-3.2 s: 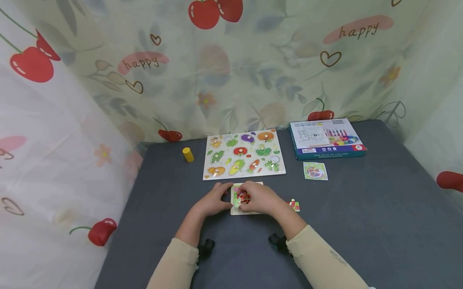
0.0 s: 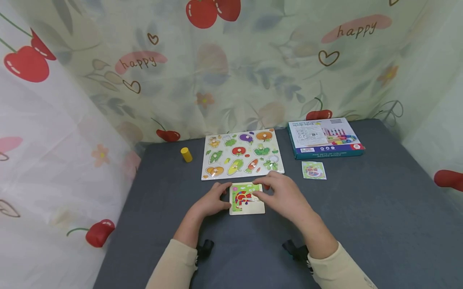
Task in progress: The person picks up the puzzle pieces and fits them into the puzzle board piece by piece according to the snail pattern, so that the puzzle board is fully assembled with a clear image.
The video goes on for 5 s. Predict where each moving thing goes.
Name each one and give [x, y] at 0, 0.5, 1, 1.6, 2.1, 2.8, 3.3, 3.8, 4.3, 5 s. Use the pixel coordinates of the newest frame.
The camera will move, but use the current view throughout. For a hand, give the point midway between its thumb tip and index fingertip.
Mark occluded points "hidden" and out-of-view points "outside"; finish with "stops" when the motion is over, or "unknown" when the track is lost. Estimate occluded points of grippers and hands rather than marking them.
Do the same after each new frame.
red and purple puzzle piece: [283, 205] [283, 205] [283, 205] [282, 206] [282, 205] [282, 203] [282, 204] [283, 205] [283, 197] [277, 187]
right hand: [253, 189] [275, 186] [284, 194] [281, 205] [280, 205] [278, 202] [281, 203] [283, 204] [283, 197] [279, 188]

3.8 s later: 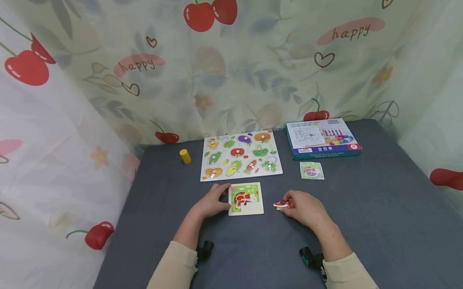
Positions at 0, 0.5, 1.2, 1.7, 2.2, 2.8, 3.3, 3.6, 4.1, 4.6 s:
red and purple puzzle piece: [281, 205] [281, 197] [275, 187] [260, 185] [246, 190] [243, 197] [243, 203] stops
right hand: [282, 204] [282, 197] [277, 188] [262, 187] [250, 191] [244, 198] [246, 204] stops

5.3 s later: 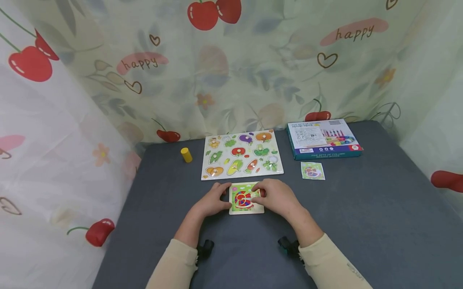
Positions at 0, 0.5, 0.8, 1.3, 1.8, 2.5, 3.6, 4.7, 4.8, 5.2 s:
green and red corner puzzle piece: [291, 205] [291, 205] [291, 205] [291, 205] [291, 205] [291, 205] [290, 202] [274, 187] [272, 187] [262, 187]
right hand: [252, 195] [262, 184] [270, 181] [281, 181] [286, 189] [288, 202] [289, 200] [272, 186] [270, 186] [262, 187]

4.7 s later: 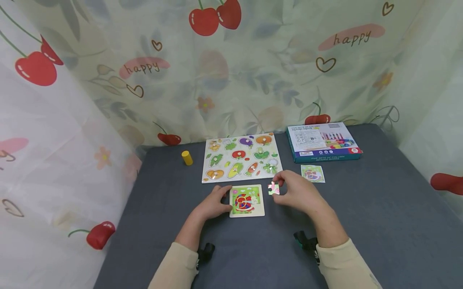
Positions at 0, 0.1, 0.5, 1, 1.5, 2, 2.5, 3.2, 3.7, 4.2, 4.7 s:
green and red corner puzzle piece: [274, 189] [272, 189] [263, 189] [257, 197] [257, 202] [257, 205] stops
right hand: [273, 188] [270, 188] [262, 189] [255, 196] [256, 201] stops

